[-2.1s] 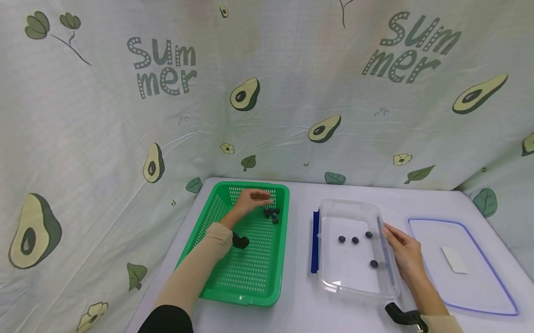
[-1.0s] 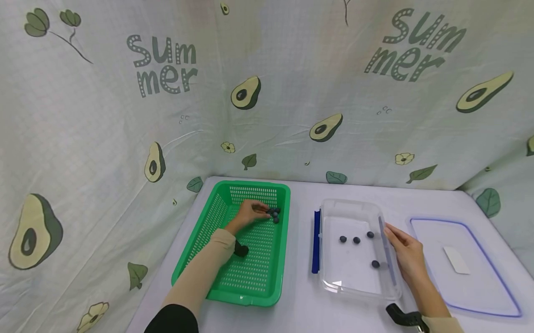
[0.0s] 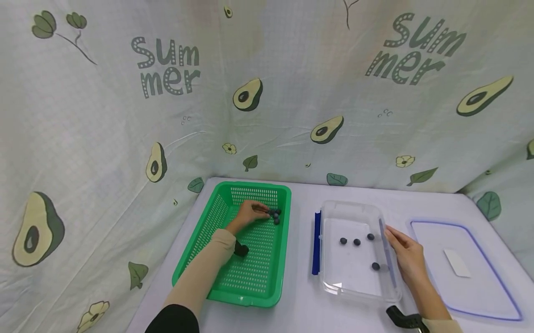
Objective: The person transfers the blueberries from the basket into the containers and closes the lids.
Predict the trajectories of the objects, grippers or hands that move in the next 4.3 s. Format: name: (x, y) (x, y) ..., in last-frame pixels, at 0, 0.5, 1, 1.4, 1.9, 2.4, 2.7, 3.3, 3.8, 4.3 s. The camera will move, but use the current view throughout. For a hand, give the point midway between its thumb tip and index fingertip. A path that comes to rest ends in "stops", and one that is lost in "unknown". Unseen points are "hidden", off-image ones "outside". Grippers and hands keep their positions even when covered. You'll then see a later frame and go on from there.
dark blueberry: hidden (267, 209) (270, 199) (278, 195) (294, 196) (316, 202) (329, 204) (348, 212) (351, 217) (350, 222)
left hand: (270, 215) (267, 207) (270, 200) (278, 195) (294, 196) (318, 203) (332, 205) (350, 213) (354, 219) (353, 223)

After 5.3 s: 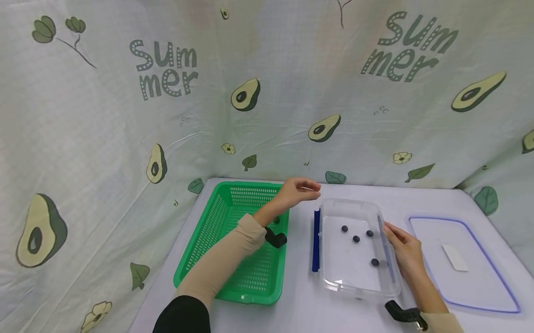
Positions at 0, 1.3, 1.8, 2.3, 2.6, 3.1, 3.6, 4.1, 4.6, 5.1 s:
left hand: (322, 193) (270, 196) (266, 204) (266, 206) (267, 208) (267, 211) (269, 211) (269, 211) (267, 210) (265, 205)

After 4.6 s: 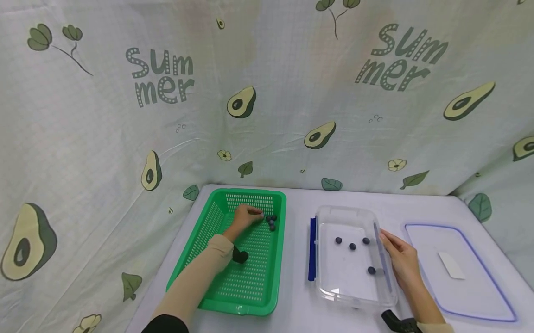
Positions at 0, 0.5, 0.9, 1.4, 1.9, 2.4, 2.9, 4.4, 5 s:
dark blueberry: (263, 216) (260, 209) (260, 204) (265, 201) (280, 202) (296, 206) (313, 212) (343, 256) (343, 256)
left hand: (263, 216) (261, 211) (260, 206) (264, 203) (281, 205) (298, 208) (317, 214) (327, 217) (306, 206)

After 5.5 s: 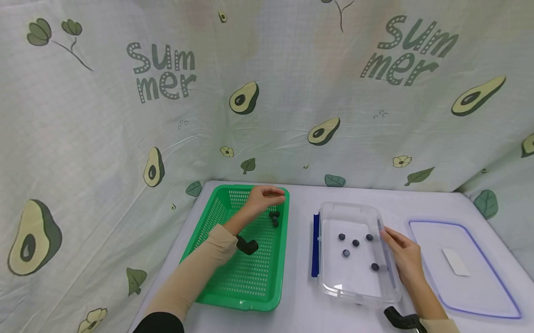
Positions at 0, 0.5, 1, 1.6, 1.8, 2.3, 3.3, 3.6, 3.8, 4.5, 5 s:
dark blueberry: (271, 216) (271, 216) (271, 216) (271, 216) (272, 215) (272, 215) (269, 206) (268, 198) (270, 195) (292, 195) (310, 198)
left hand: (285, 198) (272, 201) (270, 207) (270, 213) (272, 214) (273, 216) (270, 208) (269, 200) (271, 196) (291, 195) (312, 198)

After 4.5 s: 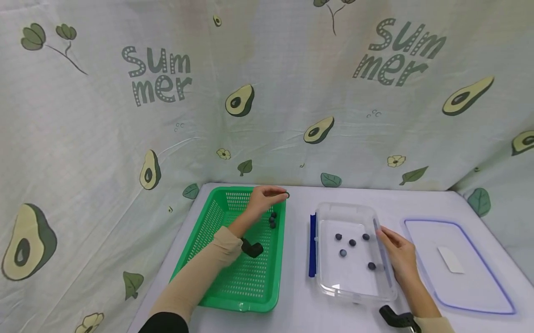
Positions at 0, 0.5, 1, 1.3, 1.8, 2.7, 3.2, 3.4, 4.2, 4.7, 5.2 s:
dark blueberry: (288, 195) (306, 197) (319, 203) (325, 206) (332, 214) (349, 228) stops
left hand: (288, 195) (308, 198) (322, 204) (329, 207) (336, 214) (332, 212) (318, 202) (311, 197) (282, 196) (275, 207) (275, 217)

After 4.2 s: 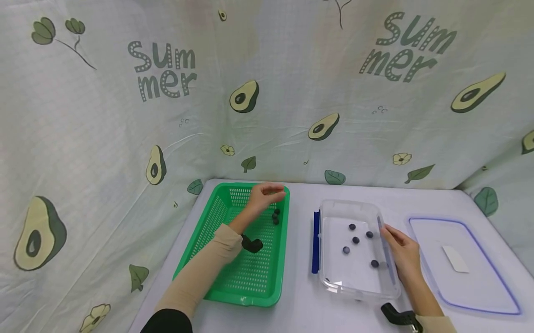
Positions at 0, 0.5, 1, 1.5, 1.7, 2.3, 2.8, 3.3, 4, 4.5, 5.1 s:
dark blueberry: (276, 221) (276, 221) (276, 221) (277, 222) (277, 221) (277, 221) (276, 221) (275, 220) (272, 205) (279, 199) (300, 203)
left hand: (285, 193) (279, 204) (278, 214) (279, 221) (279, 221) (279, 222) (279, 223) (278, 221) (271, 206) (280, 200) (301, 204)

